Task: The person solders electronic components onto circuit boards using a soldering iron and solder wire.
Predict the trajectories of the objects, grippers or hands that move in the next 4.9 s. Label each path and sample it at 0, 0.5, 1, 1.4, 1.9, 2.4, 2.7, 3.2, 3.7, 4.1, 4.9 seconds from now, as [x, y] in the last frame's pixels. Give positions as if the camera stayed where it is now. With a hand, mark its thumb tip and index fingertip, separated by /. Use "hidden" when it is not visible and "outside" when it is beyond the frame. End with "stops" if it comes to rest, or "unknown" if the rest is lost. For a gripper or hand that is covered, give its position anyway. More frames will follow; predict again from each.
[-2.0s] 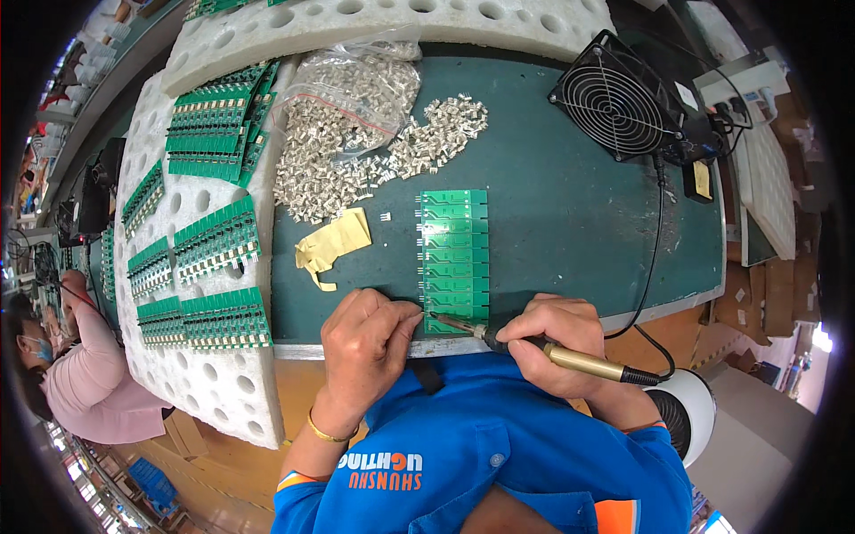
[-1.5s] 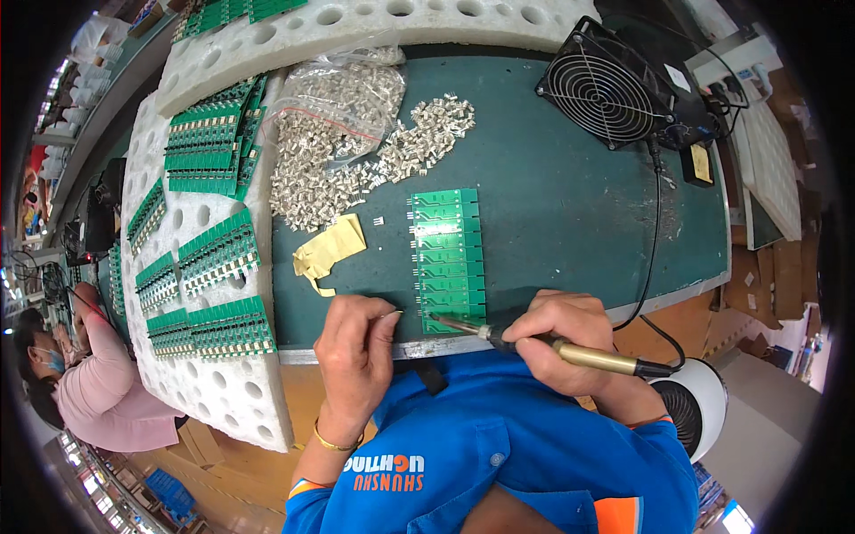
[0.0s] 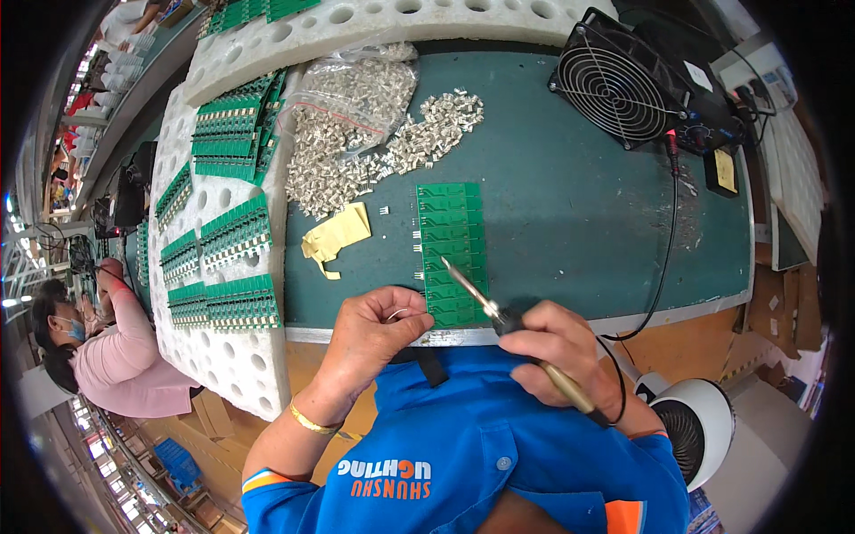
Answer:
soldering iron with gold handle: [528, 340] [533, 358] [530, 359] [531, 357] [556, 328] [527, 294] [527, 292] [546, 264] [564, 243] [555, 242] [550, 223]
green circuit board panel: [453, 255] [453, 255] [453, 255] [453, 255] [453, 255] [470, 259] [470, 258] [474, 253] [497, 241] [485, 238] [472, 229]
thin solder wire: [399, 312] [400, 310] [400, 312] [403, 312] [404, 315] [426, 309] [427, 298] [435, 292] [398, 271] [417, 259] [396, 233]
small metal connector: [417, 248] [417, 248] [417, 248] [417, 248] [417, 248] [417, 248] [417, 248] [417, 248] [417, 248] [420, 249] [419, 224]
left hand: [430, 318]/[428, 308] [427, 318]/[426, 311] [430, 321]/[427, 311] [431, 321]/[429, 311] [431, 322]/[429, 310] [452, 312]/[456, 306] [448, 293]/[456, 292] [452, 291]/[456, 287] [409, 268]/[404, 256] [420, 260]/[417, 247] [422, 231]/[419, 216]
right hand: [499, 371]/[503, 338] [522, 370]/[513, 355] [517, 365]/[510, 356] [518, 363]/[510, 357] [547, 351]/[539, 323] [493, 324]/[505, 285] [494, 321]/[508, 281] [518, 277]/[526, 255] [523, 265]/[545, 240] [517, 261]/[539, 236] [510, 251]/[533, 217]

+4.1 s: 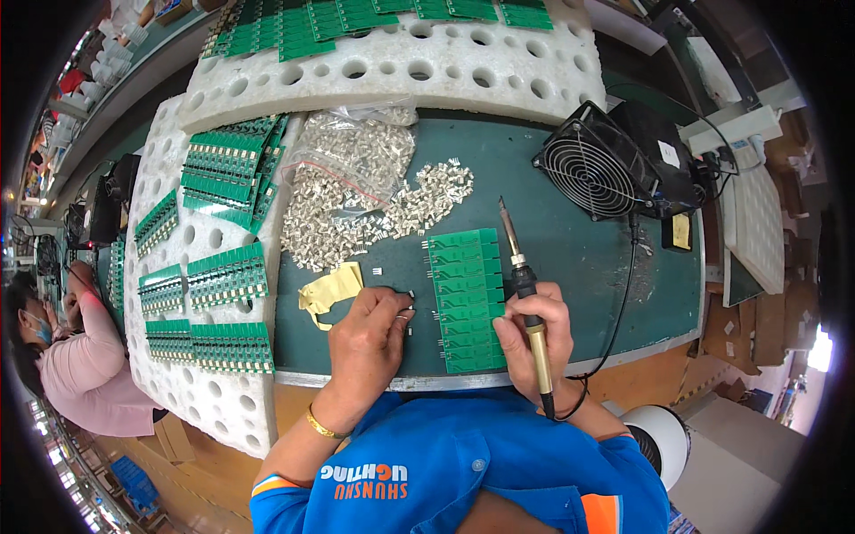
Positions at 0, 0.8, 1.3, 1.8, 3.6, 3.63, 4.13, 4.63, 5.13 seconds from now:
soldering iron with gold handle: [529, 306] [527, 293] [528, 289] [521, 291] [465, 294] [460, 294] [441, 298] [459, 296] [527, 336]
green circuit board panel: [469, 300] [461, 295] [465, 295] [462, 296] [465, 313] [465, 313] stops
thin solder wire: [403, 312] [392, 294] [393, 288] [393, 288] [421, 305] [421, 305] [414, 311] stops
small metal connector: [410, 307] [419, 292] hidden hidden hidden hidden hidden hidden hidden
left hand: [406, 313]/[404, 302] [417, 294]/[413, 279] [420, 293]/[411, 267] [418, 294]/[407, 258] [434, 307]/[415, 275] [436, 306]/[416, 276] [434, 307]/[414, 276] [431, 311]/[429, 308] [424, 316]/[422, 310]
right hand: [495, 320]/[516, 302] [492, 314]/[514, 287] [494, 311]/[515, 284] [491, 307]/[507, 284] [448, 310]/[443, 289] [447, 315]/[438, 291] [439, 328]/[420, 310] [452, 320]/[438, 296] [507, 368]/[511, 337]

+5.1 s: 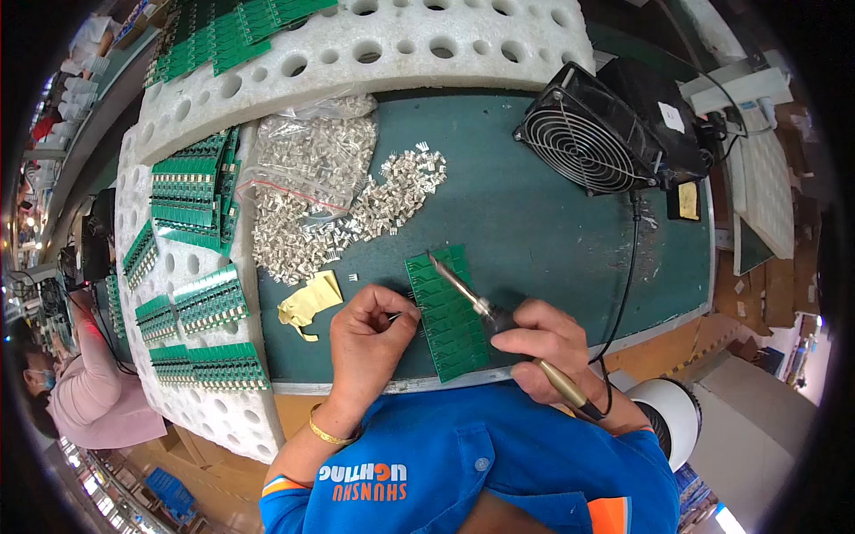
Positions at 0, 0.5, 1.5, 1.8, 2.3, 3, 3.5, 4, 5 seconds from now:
soldering iron with gold handle: [516, 338] [516, 363] [515, 358] [514, 358] [532, 347] [488, 313] [494, 310] [547, 300] [521, 296]
green circuit board panel: [449, 312] [445, 313] [447, 313] [445, 314] [441, 313] [431, 329] [439, 329] [485, 315] [455, 319]
thin solder wire: [395, 316] [395, 317] [397, 319] [397, 319] [391, 320] [373, 351] [390, 353] [352, 302] [382, 324]
small metal connector: hidden hidden hidden hidden hidden hidden hidden [393, 292] [405, 320]
left hand: [411, 315]/[407, 310] [410, 313]/[406, 311] [410, 316]/[406, 317] [409, 315]/[407, 316] [405, 317]/[401, 316] [395, 345]/[375, 348] [401, 350]/[388, 355] [365, 305]/[362, 302] [399, 324]/[393, 312]
right hand: [496, 372]/[497, 341] [508, 374]/[501, 360] [509, 363]/[501, 354] [509, 361]/[501, 354] [526, 358]/[517, 344] [455, 335]/[473, 316] [459, 331]/[479, 311] [507, 316]/[530, 297] [480, 317]/[504, 287]

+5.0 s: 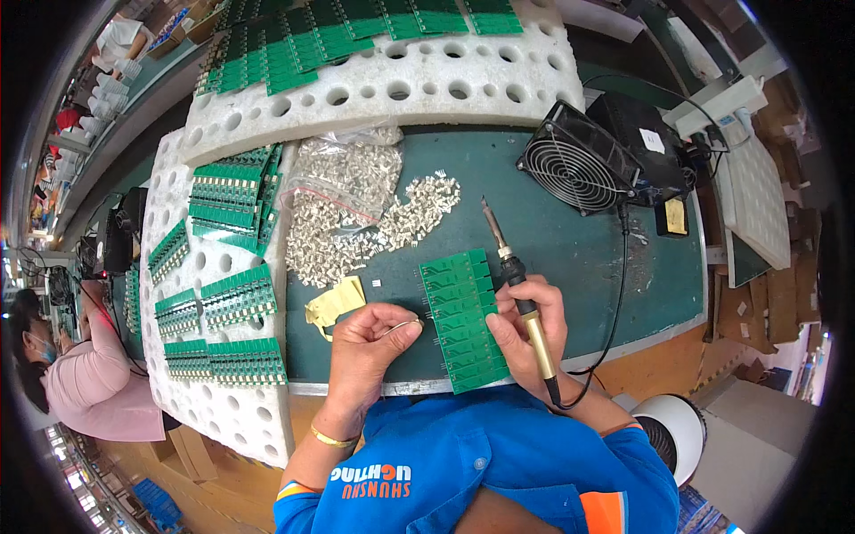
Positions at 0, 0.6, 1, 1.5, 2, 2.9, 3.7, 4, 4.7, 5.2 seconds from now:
soldering iron with gold handle: [524, 299] [520, 300] [525, 298] [522, 298] [511, 301] [489, 307] [437, 308] [436, 309] [430, 315] [422, 316]
right hand: [488, 319]/[509, 291] [484, 316]/[507, 286] [489, 316]/[513, 285] [487, 315]/[509, 283] [479, 316]/[494, 289] [461, 319]/[469, 299] [436, 337]/[417, 311] [435, 337]/[416, 314] [429, 341]/[405, 321] [428, 339]/[403, 324]

